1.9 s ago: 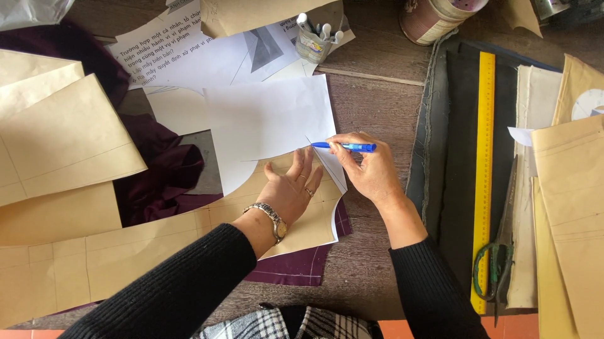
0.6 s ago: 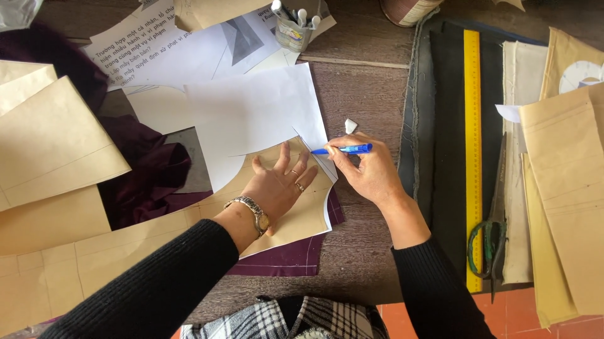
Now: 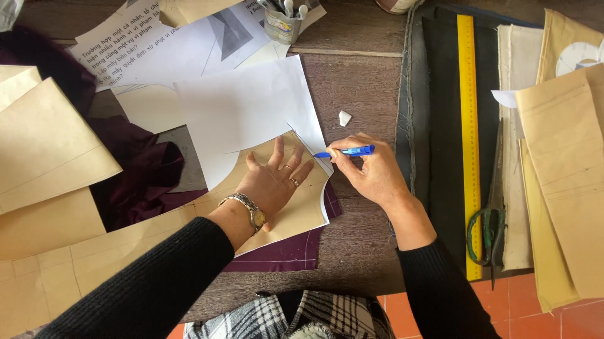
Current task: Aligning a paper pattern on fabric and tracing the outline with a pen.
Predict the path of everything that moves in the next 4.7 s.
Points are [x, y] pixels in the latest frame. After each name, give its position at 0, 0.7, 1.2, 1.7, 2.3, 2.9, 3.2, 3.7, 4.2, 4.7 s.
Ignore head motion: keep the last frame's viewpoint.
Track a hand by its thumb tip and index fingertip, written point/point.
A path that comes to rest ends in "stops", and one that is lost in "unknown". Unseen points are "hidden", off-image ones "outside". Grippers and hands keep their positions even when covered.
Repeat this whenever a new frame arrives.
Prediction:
blue ballpoint pen: [344, 153] [349, 156] [353, 162] [342, 180] [332, 198] [348, 196] [366, 183] [358, 177] [359, 180] [363, 186]
left hand: [260, 218]/[308, 166] [253, 232]/[311, 172] [261, 215]/[314, 173] [256, 229]/[310, 172] [278, 230]/[306, 183] [263, 229]/[311, 195] [261, 231]/[312, 196] stops
right hand: [333, 151]/[327, 152] [336, 154]/[331, 153] [341, 159]/[336, 160] [329, 187]/[324, 176] [302, 218]/[316, 194] [328, 207]/[332, 189] [356, 181]/[348, 171] [347, 172]/[341, 170] [349, 174]/[342, 174] [353, 179]/[346, 186]

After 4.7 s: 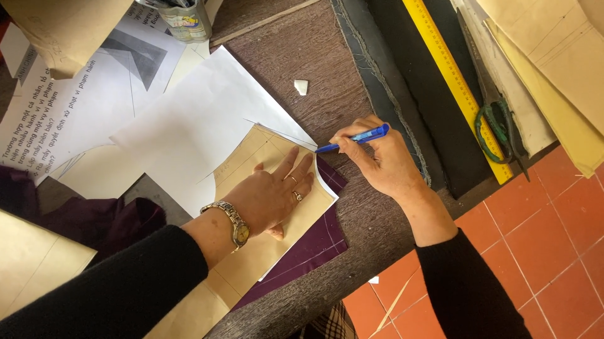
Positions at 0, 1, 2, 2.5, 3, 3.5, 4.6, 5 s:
blue ballpoint pen: [352, 140] [352, 164] [350, 161] [349, 154] [350, 152] [351, 148] [353, 143] [358, 141]
right hand: [338, 139]/[335, 150] [338, 162]/[338, 171] [337, 160]/[335, 168] [335, 152]/[331, 160] [335, 150]/[333, 160] [336, 145]/[333, 157] [338, 138]/[337, 149] [344, 136]/[340, 149]

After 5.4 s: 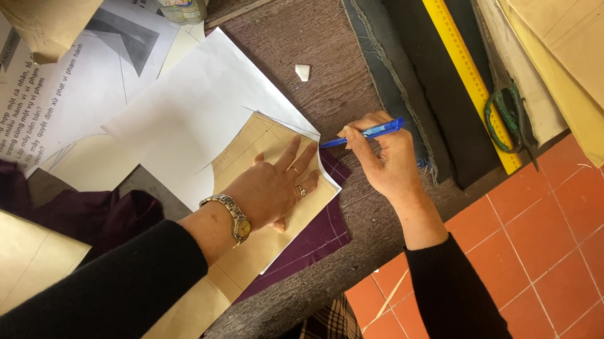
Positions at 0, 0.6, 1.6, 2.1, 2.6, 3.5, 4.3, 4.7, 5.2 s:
blue ballpoint pen: [361, 134] [361, 131] [366, 133] [365, 150] [363, 163] [374, 184] [347, 243] [314, 269] [305, 278]
left hand: [275, 232]/[313, 176] [276, 233]/[314, 177] [274, 233]/[314, 176] [275, 231]/[314, 176] [279, 231]/[320, 187] [279, 231]/[329, 193] [278, 236]/[328, 196] [270, 257]/[336, 193] [266, 260]/[337, 194]
right hand: [346, 127]/[344, 143] [347, 125]/[345, 142] [352, 126]/[344, 135] [352, 142]/[345, 151] [348, 158]/[346, 166] [357, 184]/[356, 183] [335, 246]/[331, 244] [298, 266]/[295, 265] [288, 276]/[286, 273]

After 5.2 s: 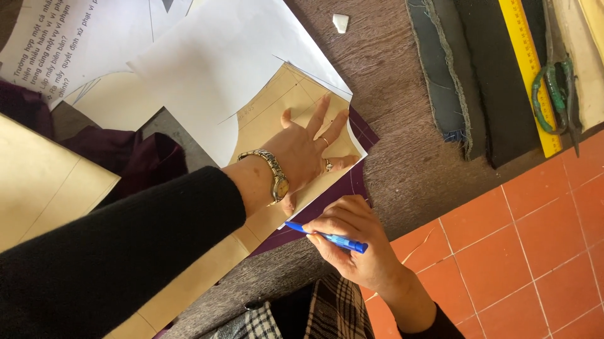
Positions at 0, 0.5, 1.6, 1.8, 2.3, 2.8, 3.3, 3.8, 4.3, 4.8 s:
blue ballpoint pen: [326, 236] [316, 240] [329, 231] [321, 237] [346, 220] [358, 210] [357, 213] [344, 225] [364, 211] [432, 172]
left hand: [283, 219]/[361, 159] [278, 220]/[364, 159] [279, 218]/[364, 160] [278, 219]/[364, 159] [282, 210]/[361, 162] [286, 186]/[357, 164] [289, 193]/[358, 166] [287, 202]/[357, 161] [283, 203]/[353, 161] [290, 206]/[355, 160]
right hand: [309, 233]/[307, 229] [299, 235]/[300, 233] [312, 226]/[312, 225] [304, 233]/[304, 232] [330, 217]/[329, 216] [343, 210]/[340, 206] [342, 213]/[338, 209] [328, 222]/[327, 220] [347, 212]/[345, 207] [413, 166]/[411, 158]

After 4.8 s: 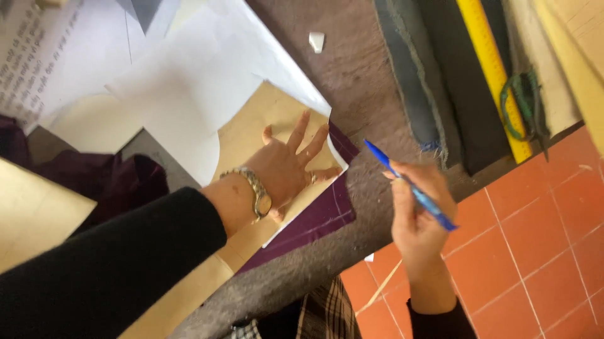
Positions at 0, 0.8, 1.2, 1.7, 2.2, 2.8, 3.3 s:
blue ballpoint pen: [410, 185] [243, 39] stops
large green-handled scissors: [519, 73] [519, 73] [519, 73] [513, 66] [442, 67] [228, 137] [227, 158]
left hand: [276, 222]/[338, 174] [297, 175]/[335, 160] [329, 169]/[331, 148] [325, 183]/[342, 172] [290, 179]/[343, 167] [308, 173]/[336, 166] [316, 198]/[328, 168]
right hand: [392, 180]/[389, 171] [478, 2]/outside [483, 39]/[499, 16] [495, 76]/[506, 60] [412, 69]/[405, 52] [234, 148]/[194, 128] [250, 171]/[208, 145]

